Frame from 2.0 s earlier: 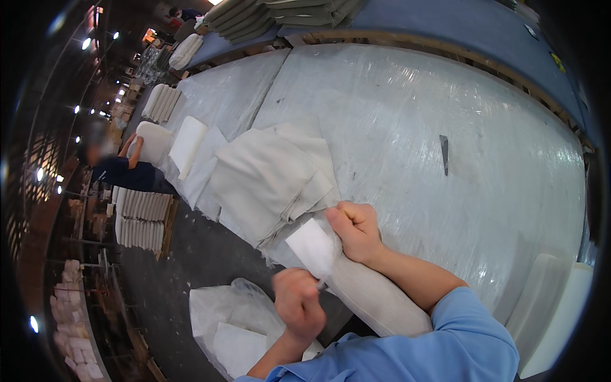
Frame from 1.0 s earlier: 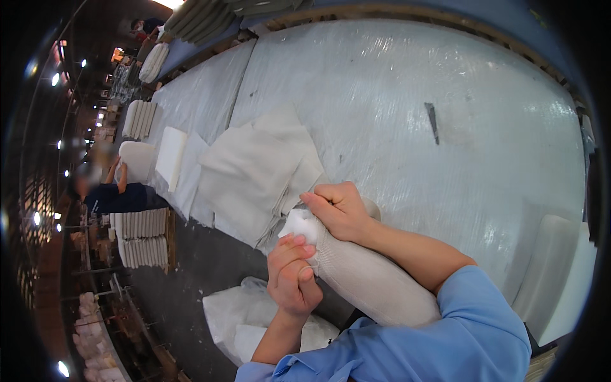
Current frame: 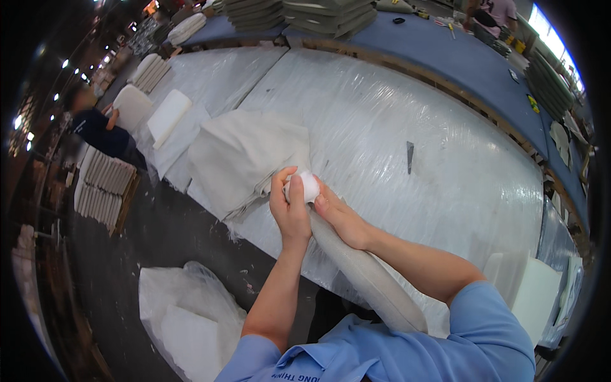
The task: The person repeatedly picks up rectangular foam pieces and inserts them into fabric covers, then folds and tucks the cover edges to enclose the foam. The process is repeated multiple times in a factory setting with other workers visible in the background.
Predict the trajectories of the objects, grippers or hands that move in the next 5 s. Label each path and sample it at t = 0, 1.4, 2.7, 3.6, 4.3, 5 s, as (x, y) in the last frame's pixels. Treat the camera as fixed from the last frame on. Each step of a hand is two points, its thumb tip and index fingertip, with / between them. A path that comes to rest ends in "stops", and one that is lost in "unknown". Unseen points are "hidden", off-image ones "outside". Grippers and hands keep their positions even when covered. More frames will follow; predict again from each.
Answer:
foam cushion in beige fabric cover: (365, 269) (328, 277) (355, 267) (346, 273) (359, 268) (369, 284)
left hand: (292, 176)/(298, 171) (245, 252)/(229, 239) (312, 303)/(310, 293) (309, 296)/(311, 293) (305, 292)/(314, 288) (306, 287)/(319, 283)
right hand: (319, 193)/(308, 177) (399, 245)/(398, 240) (416, 177)/(417, 179) (295, 283)/(301, 278) stops

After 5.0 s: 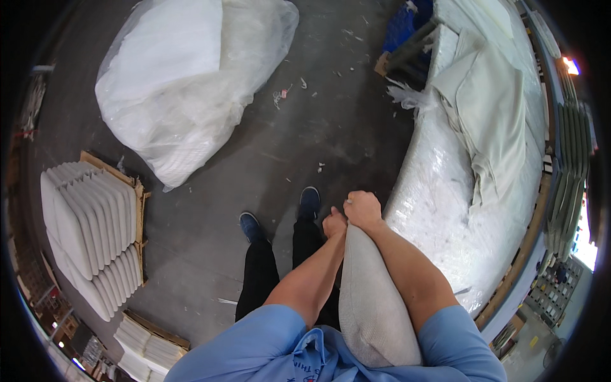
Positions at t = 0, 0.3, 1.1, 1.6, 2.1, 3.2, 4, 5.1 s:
foam cushion in beige fabric cover: (372, 301) (357, 305) (374, 326) (399, 348) (427, 341) (413, 324) (406, 282) (372, 306)
left hand: (333, 203)/(337, 215) (349, 209)/(334, 208) (344, 278)/(341, 251) (272, 295)/(276, 275) (272, 292)/(283, 255) (367, 317)/(398, 288) (363, 244)/(357, 234) (328, 216)/(334, 224)
right hand: (345, 200)/(349, 201) (344, 193)/(353, 196) (404, 381)/(395, 361) (433, 372)/(452, 357) (406, 337)/(432, 315) (431, 282)/(434, 254) (360, 198)/(364, 206) (341, 206)/(345, 209)

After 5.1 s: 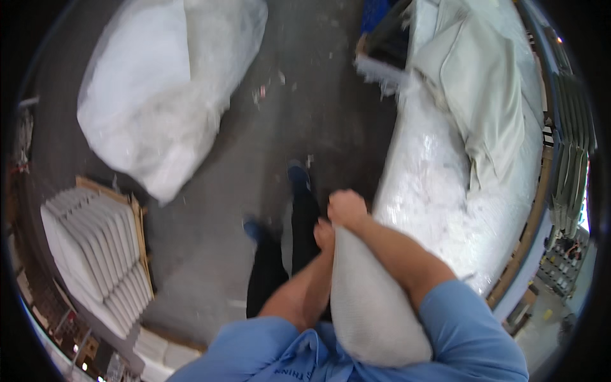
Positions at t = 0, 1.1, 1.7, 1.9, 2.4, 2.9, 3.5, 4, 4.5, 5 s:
foam cushion in beige fabric cover: (370, 301) (371, 298) (353, 307) (348, 303) (356, 310) (346, 312) (334, 300) (337, 299) (340, 293) (349, 297)
left hand: (319, 213)/(326, 221) (333, 213)/(345, 217) (347, 205)/(357, 212) (344, 209)/(354, 215) (335, 212)/(343, 218) (384, 224)/(383, 208) (394, 233)/(384, 227) (394, 229)/(385, 223) (370, 219)/(362, 212) (382, 226)/(381, 215)
right hand: (329, 203)/(334, 205) (333, 196)/(336, 200) (335, 193)/(338, 194) (335, 196)/(337, 197) (344, 217)/(352, 207) (392, 247)/(392, 240) (408, 253)/(402, 255) (411, 245)/(404, 248) (414, 265)/(409, 267) (417, 266)/(417, 264)

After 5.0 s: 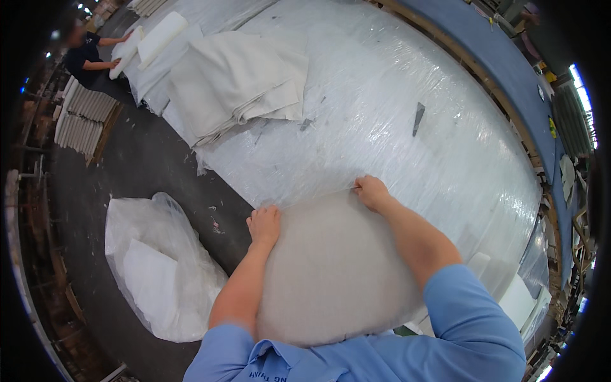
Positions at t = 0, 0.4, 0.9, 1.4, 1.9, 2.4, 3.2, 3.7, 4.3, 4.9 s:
foam cushion in beige fabric cover: (334, 267) (332, 280) (319, 259) (324, 254) (353, 259) (398, 282) (357, 269) (355, 277) (347, 283) (342, 290)
left hand: (281, 215)/(276, 212) (241, 308)/(255, 295) (308, 279)/(291, 253) (283, 280)/(258, 253) (303, 290)/(269, 266) (390, 338)/(416, 315) (247, 297)/(246, 272) (307, 266)/(306, 254) (314, 226)/(312, 224) (321, 216)/(317, 219)
right hand: (354, 188)/(358, 185) (413, 286)/(411, 273) (331, 274)/(330, 237) (379, 252)/(388, 219) (426, 209)/(440, 192) (443, 293)/(445, 275) (405, 306)/(418, 276) (380, 324)/(365, 297) (350, 216)/(351, 213) (336, 199)/(342, 206)

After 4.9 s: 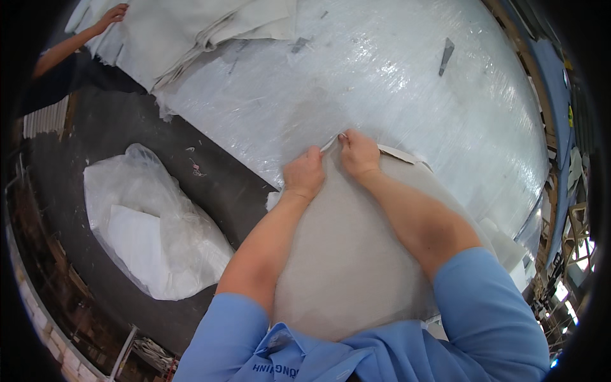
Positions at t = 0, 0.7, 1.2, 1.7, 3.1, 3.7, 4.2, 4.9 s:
foam cushion in beige fabric cover: (344, 248) (360, 246) (366, 241) (383, 274) (376, 230) (351, 235) (338, 222) (355, 211)
left hand: (319, 157)/(314, 159) (284, 173)/(279, 173) (282, 179)/(278, 168) (300, 304)/(303, 270) (323, 254)/(285, 229) (322, 255)/(307, 243) (302, 236)/(281, 217) (316, 212)/(310, 201)
right hand: (338, 136)/(345, 144) (393, 148)/(391, 145) (399, 160)/(398, 146) (392, 298)/(398, 280) (472, 242)/(488, 208) (354, 202)/(332, 177) (279, 201)/(282, 198) (280, 194)/(291, 191)

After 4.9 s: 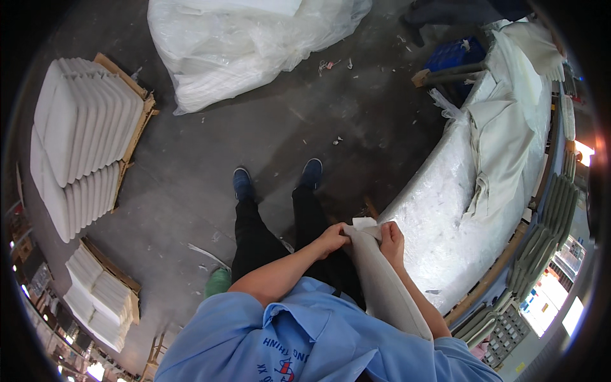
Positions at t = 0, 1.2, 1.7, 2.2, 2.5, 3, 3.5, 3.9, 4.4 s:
foam cushion in beige fabric cover: (384, 285) (382, 283) (357, 281) (367, 287) (368, 289) (369, 284) (351, 284) (351, 288) (348, 282)
left hand: (353, 242)/(356, 232) (343, 209)/(346, 213) (336, 190)/(336, 203) (344, 218)/(354, 226) (339, 222)/(353, 226) (343, 212)/(357, 218) (343, 212)/(355, 217) (344, 209)/(355, 216) (344, 212)/(346, 213)
right hand: (386, 223)/(382, 228) (359, 200)/(364, 203) (353, 196)/(353, 198) (356, 199)/(358, 202) (347, 204)/(353, 207) (353, 202)/(354, 203) (350, 197)/(350, 197) stops

